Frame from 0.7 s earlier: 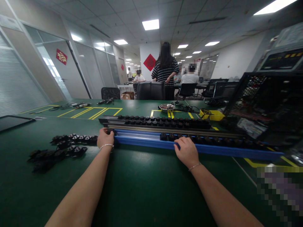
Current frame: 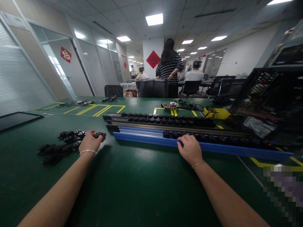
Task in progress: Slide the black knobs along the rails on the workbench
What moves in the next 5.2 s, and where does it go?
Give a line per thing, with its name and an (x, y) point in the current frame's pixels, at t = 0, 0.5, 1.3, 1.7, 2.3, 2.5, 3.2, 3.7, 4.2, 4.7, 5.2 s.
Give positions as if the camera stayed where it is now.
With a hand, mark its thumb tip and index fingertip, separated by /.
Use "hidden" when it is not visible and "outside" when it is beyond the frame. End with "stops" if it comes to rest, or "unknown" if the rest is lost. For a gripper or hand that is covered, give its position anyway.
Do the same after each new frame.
black plastic knob: (96, 136) (92, 144) (96, 144) stops
black plastic knob: (167, 134) (167, 134) (166, 133) (166, 133) (162, 134) (160, 134) (159, 133) (157, 133) (155, 133) stops
left hand: (102, 135)/(95, 132) (95, 145)/(90, 142) (168, 137)/(163, 131) (169, 136)/(164, 132) (164, 135)/(160, 132) (163, 135)/(159, 132) (162, 134)/(158, 132) (160, 134)/(156, 132) (158, 134)/(155, 132) (157, 133)/(153, 131) (156, 134)/(152, 131)

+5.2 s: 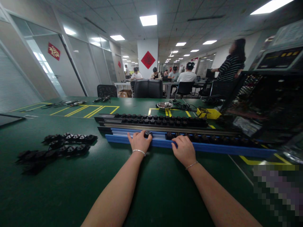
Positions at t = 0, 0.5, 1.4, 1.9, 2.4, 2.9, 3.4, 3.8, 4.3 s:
black plastic knob: (147, 134) (146, 134) (144, 134) (142, 133) (140, 133) (138, 134) (137, 134) (137, 133) (134, 133)
left hand: (150, 135)/(147, 133) (149, 135)/(146, 133) (146, 134)/(144, 133) (145, 134)/(142, 133) (142, 134)/(140, 132) (141, 134)/(138, 132) (139, 134)/(137, 132) (139, 134)/(137, 132) (137, 134)/(134, 132)

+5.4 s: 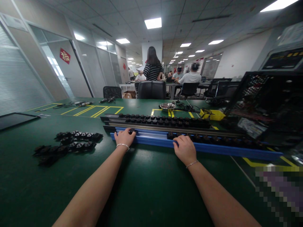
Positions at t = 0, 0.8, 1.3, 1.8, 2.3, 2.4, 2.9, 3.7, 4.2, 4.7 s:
black plastic knob: (131, 132) (127, 131) (124, 131) (121, 131) (120, 130) (119, 131) (118, 130) (116, 130) (113, 130) (111, 130)
left hand: (134, 132)/(131, 130) (130, 132)/(127, 130) (127, 131)/(124, 129) (124, 131)/(121, 129) (122, 131)/(120, 128) (122, 131)/(120, 128) (120, 131)/(118, 129) (118, 131)/(117, 130) (116, 130)/(114, 129) (113, 130)/(111, 130)

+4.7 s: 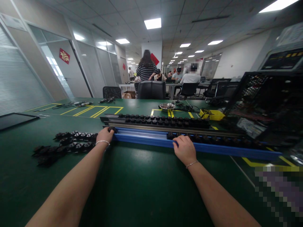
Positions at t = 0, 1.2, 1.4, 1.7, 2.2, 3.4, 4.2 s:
black plastic knob: (110, 130) (101, 139) (99, 139) (95, 139) stops
left hand: (112, 130)/(111, 130) (102, 140)/(98, 139) (100, 140)/(96, 139) (94, 140)/(90, 141) (126, 130)/(125, 124) (172, 138)/(168, 133) (171, 137)/(168, 133)

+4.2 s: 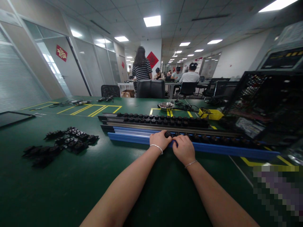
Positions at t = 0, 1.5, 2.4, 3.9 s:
black plastic knob: (167, 134) (159, 134) (151, 133) (144, 132)
left hand: (170, 137)/(166, 133) (162, 135)/(158, 133) (154, 134)/(151, 132) (147, 133)/(144, 131)

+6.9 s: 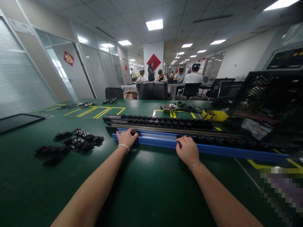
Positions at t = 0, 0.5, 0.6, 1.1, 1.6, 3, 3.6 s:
black plastic knob: (134, 132) (131, 132) (131, 132) (128, 132) (127, 131) (122, 132) (120, 131)
left hand: (137, 133)/(134, 131) (134, 133)/(132, 130) (134, 133)/(131, 130) (131, 133)/(129, 130) (130, 133)/(128, 130) (125, 132)/(124, 130) (123, 132)/(121, 130)

